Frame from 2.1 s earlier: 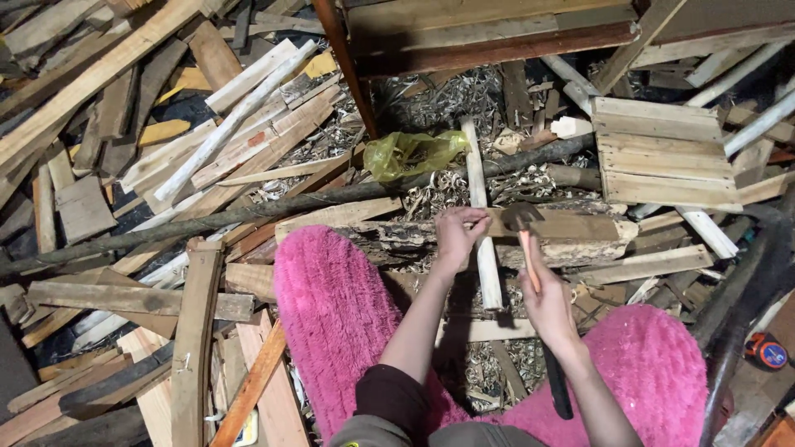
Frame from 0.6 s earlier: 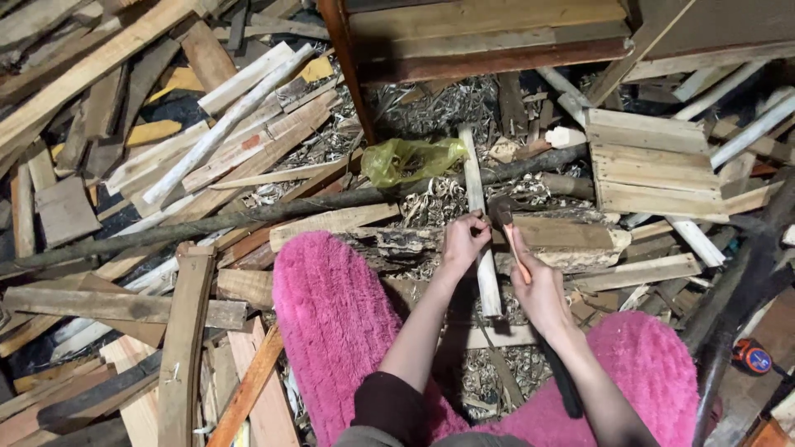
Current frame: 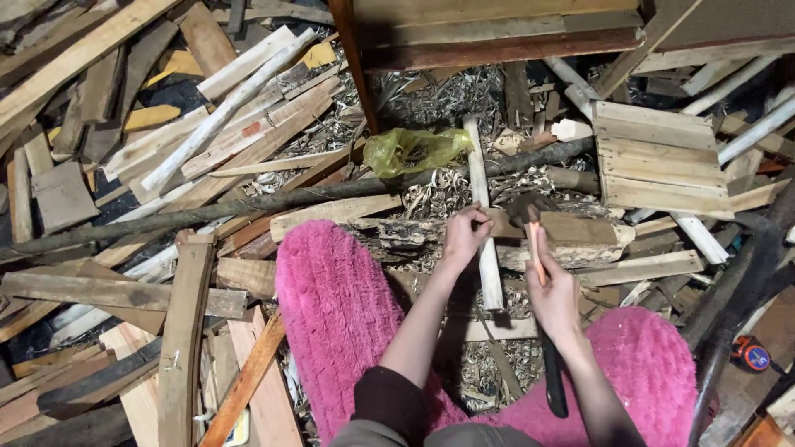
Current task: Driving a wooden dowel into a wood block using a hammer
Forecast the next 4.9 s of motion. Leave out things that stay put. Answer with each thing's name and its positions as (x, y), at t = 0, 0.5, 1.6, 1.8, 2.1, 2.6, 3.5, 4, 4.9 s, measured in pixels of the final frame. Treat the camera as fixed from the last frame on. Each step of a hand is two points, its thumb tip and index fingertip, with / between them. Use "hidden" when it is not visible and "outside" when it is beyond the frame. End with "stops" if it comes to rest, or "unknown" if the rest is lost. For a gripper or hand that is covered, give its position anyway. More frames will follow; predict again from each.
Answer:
left hand: (492, 224)/(487, 219) (470, 219)/(491, 248) (476, 228)/(494, 254) (476, 227)/(494, 252) (470, 224)/(494, 252) (467, 242)/(493, 268) stops
right hand: (531, 267)/(534, 246) (534, 271)/(538, 252) (514, 263)/(515, 234) (522, 261)/(523, 234) (517, 261)/(518, 231) (524, 265)/(525, 230) (508, 256)/(504, 236) (509, 256)/(505, 234) (519, 266)/(513, 234)

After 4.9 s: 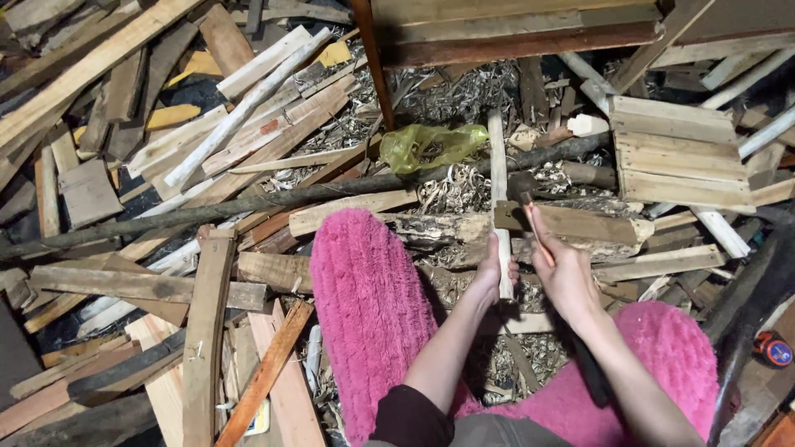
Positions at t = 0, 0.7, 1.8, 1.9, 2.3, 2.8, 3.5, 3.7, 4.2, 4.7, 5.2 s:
claw hammer with black grip: (555, 279) (558, 272) (560, 268) (550, 285) (557, 258) (568, 284) (555, 290) (555, 289) (559, 290) (558, 287) (564, 286)
left hand: (485, 230)/(511, 257) (485, 227)/(510, 254) (486, 227)/(510, 254) (485, 228)/(509, 255) (486, 230)/(510, 256) (486, 231)/(510, 256) (508, 233)/(499, 196) (502, 235)/(498, 199) (500, 238)/(498, 209) (501, 238)/(499, 206) (493, 241)/(496, 255)
right hand: (540, 255)/(533, 223) (539, 241)/(535, 219) (536, 236)/(535, 205) (528, 247)/(525, 224) (540, 234)/(540, 197) (550, 254)/(555, 217) (551, 259)/(550, 261) (552, 259)/(552, 261) (552, 260)/(554, 262) (549, 260)/(553, 261) (555, 252)/(559, 251)

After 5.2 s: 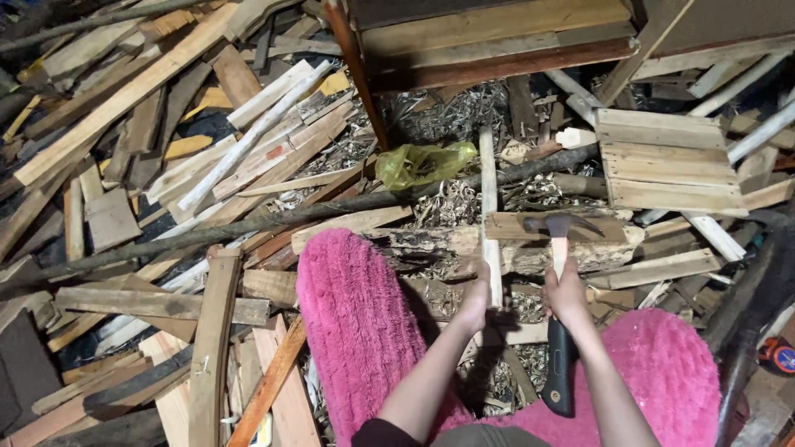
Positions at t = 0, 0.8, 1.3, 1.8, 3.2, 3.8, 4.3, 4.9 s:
claw hammer with black grip: (560, 302) (551, 278) (546, 265) (546, 280) (569, 321) (549, 328) stops
white wooden dowel: (491, 211) (490, 214) (492, 216) (492, 213) (490, 202) (534, 164) (592, 153) (573, 148)
short flat wooden board: (554, 227) (554, 227) (554, 227) (554, 227) (553, 224) (606, 228) (658, 250) (663, 248)
left hand: (488, 257)/(493, 271) (482, 262)/(505, 286) (485, 264)/(507, 288) (485, 261)/(505, 286) (502, 266)/(498, 275) (518, 286)/(513, 274) (535, 300)/(532, 289) (535, 298)/(528, 292)
right hand: (550, 268)/(554, 266) (523, 245)/(525, 229) (522, 238)/(521, 220) (520, 228)/(522, 232) (571, 294)/(568, 297) (584, 275)/(651, 258) (614, 247)/(616, 202) (611, 233)/(609, 202)

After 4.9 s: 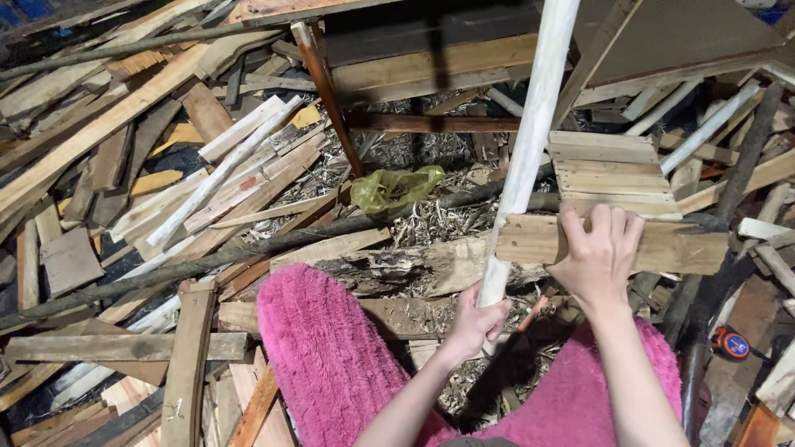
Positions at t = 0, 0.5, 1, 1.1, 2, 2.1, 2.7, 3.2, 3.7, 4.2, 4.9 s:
claw hammer with black grip: (524, 323) (524, 323) (524, 323) (524, 323) (524, 323) (524, 323) (524, 323) (522, 326) (521, 334) (548, 322) (506, 280)
white wooden dowel: (527, 161) (472, 145) (466, 132) (467, 130) (455, 126) (458, 127) (477, 134) (481, 233) (474, 226) (461, 226) (467, 231)
short flat wooden board: (611, 243) (561, 213) (559, 208) (560, 211) (548, 215) (548, 215) (553, 213) (545, 249) (530, 245) (517, 241) (518, 240)
left hand: (508, 301)/(501, 296) (489, 294)/(485, 281) (487, 280)/(479, 275) (487, 278)/(481, 275) (483, 276)/(477, 266) (484, 275)/(477, 265) (494, 279)/(491, 271) (505, 302)/(504, 306) (490, 285)/(491, 286) (482, 270)/(481, 287) (460, 267)/(484, 291)
right hand: (568, 235)/(562, 207) (573, 248)/(589, 156) (618, 199)/(645, 176) (608, 192)/(647, 183) (614, 212)/(635, 194) (612, 212)/(633, 190) (587, 242)/(614, 168) (526, 322)/(539, 321) (518, 328)/(533, 332) (540, 307)/(545, 310) (503, 273)/(512, 240)

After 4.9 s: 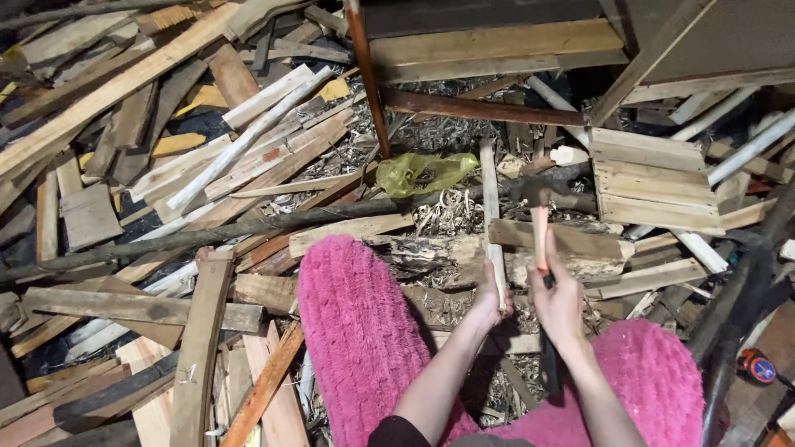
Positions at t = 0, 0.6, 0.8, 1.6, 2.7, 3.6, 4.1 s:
claw hammer with black grip: (544, 279) (548, 280) (553, 295) (556, 302) (563, 300) stops
white wooden dowel: (492, 221) (488, 219) (487, 219) (485, 215) (524, 170) (505, 238) (496, 223)
short flat wooden board: (556, 238) (556, 238) (556, 238) (567, 221) (578, 256) (580, 259) (557, 250)
left hand: (481, 258)/(505, 283) (477, 256)/(500, 282) (478, 253)/(500, 279) (477, 263)/(503, 292) (501, 290)/(493, 298) (529, 313)/(529, 315) (507, 289)/(503, 295)
right hand: (534, 270)/(546, 236) (534, 270)/(547, 231) (541, 285)/(564, 252) (537, 301)/(576, 290) (618, 266)/(608, 256) (524, 277)/(502, 289) (505, 285)/(497, 292)

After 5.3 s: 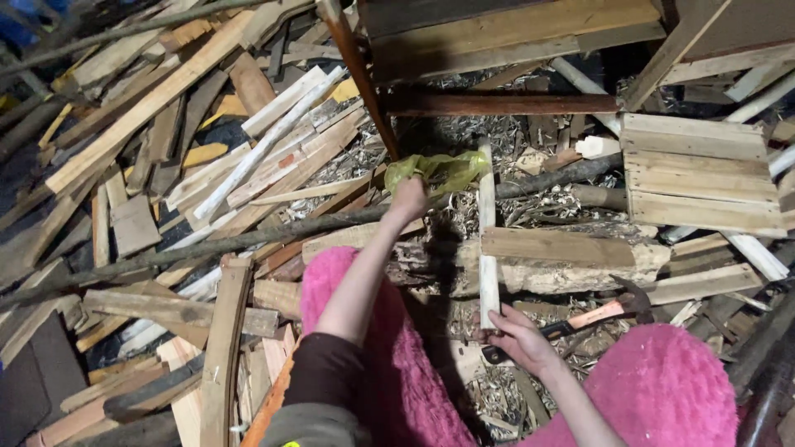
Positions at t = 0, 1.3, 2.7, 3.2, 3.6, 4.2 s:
white wooden dowel: (488, 233) (504, 226) (508, 234) (504, 235) (502, 232) (502, 226)
short flat wooden board: (558, 247) (576, 246) stops
left hand: (425, 199)/(423, 206) (421, 166)/(425, 169) (486, 207)/(492, 197) (488, 238)/(482, 235) (503, 241)/(495, 239) (512, 243)/(506, 242)
right hand: (494, 318)/(482, 305) (516, 314)/(504, 303) (515, 310)/(511, 303) (509, 310)/(510, 304) (506, 309)/(507, 304) (531, 292)/(531, 294)

